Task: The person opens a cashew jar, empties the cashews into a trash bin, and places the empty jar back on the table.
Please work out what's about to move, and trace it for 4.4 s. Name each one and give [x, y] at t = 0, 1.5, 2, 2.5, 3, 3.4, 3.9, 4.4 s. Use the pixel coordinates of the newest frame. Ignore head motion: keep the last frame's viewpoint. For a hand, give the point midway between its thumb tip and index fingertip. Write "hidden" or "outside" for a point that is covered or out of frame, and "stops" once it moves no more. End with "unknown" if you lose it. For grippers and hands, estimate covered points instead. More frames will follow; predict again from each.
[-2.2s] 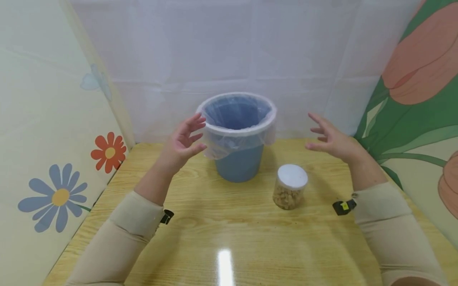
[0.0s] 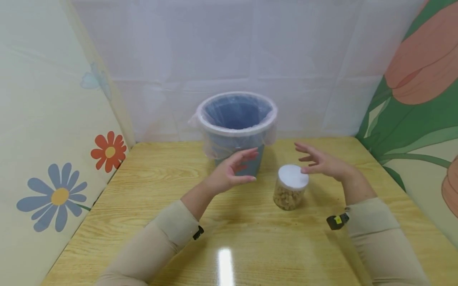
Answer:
clear plastic cashew jar: [289, 192] [289, 193] [286, 193] [282, 193] [278, 193] [277, 193] [277, 187] [276, 183]
white round jar lid: [293, 176] [293, 176] [290, 176] [286, 176] [282, 177] [281, 176] [280, 169] [278, 165]
left hand: [247, 164] [267, 175] [271, 178] [271, 179] [270, 182] [268, 181] [266, 174] [261, 172]
right hand: [290, 155] [287, 180] [283, 185] [279, 188] [275, 188] [275, 185] [274, 179] [272, 176]

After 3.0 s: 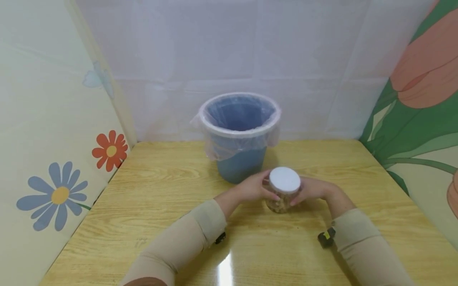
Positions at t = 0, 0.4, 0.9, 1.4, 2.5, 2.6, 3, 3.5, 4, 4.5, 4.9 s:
clear plastic cashew jar: [281, 196] [279, 196] [279, 190] [278, 185] [271, 179] [271, 179] [271, 178] [271, 179] [270, 183] [269, 187] [270, 189]
white round jar lid: [285, 180] [283, 178] [283, 171] [281, 167] [273, 160] [272, 160] [271, 157] [272, 158] [268, 163] [267, 167] [268, 168]
left hand: [272, 184] [270, 183] [268, 176] [263, 174] [255, 168] [255, 168] [252, 166] [252, 163] [257, 162] [257, 164] [257, 166]
right hand: [277, 190] [277, 187] [276, 182] [274, 178] [266, 174] [266, 174] [265, 171] [266, 172] [264, 176] [264, 179] [263, 180]

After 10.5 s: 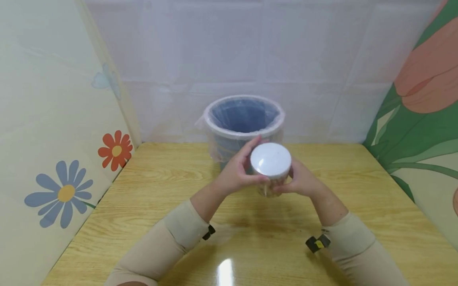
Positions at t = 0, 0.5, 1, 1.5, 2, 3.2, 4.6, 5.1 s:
clear plastic cashew jar: [270, 180] [271, 184] [271, 187] [270, 186] [270, 185] [269, 175] [267, 181] [264, 172]
white round jar lid: [270, 160] [272, 164] [272, 167] [271, 166] [270, 165] [272, 154] [266, 160] [264, 151]

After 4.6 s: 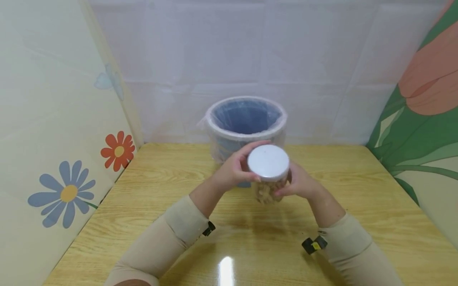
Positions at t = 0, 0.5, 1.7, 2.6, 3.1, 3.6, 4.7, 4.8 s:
clear plastic cashew jar: [269, 183] [266, 173] [270, 186] [268, 178] [267, 172] [270, 175] [266, 181] [266, 179]
white round jar lid: [268, 161] [266, 153] [269, 163] [268, 157] [265, 151] [271, 152] [265, 160] [265, 157]
left hand: [257, 159] [256, 151] [256, 158] [257, 155] [253, 150] [249, 147] [255, 157] [255, 156]
right hand: [263, 174] [260, 167] [265, 178] [262, 171] [260, 165] [264, 166] [260, 174] [260, 172]

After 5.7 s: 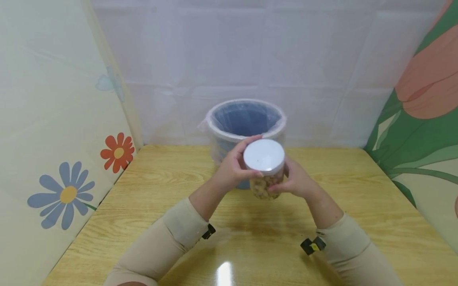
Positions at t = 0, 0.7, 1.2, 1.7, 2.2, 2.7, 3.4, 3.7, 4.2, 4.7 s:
clear plastic cashew jar: [266, 177] [272, 174] [284, 163] [289, 157] [292, 156] stops
white round jar lid: [264, 155] [259, 153] [256, 157] [257, 163] [258, 181] [256, 186] [254, 189] [254, 191] [254, 196] [253, 201]
left hand: [254, 153] [249, 151] [245, 156] [248, 162] [249, 180] [248, 186] [245, 189] [246, 190] [247, 195] [247, 200]
right hand: [259, 170] [264, 168] [273, 162] [283, 155] stops

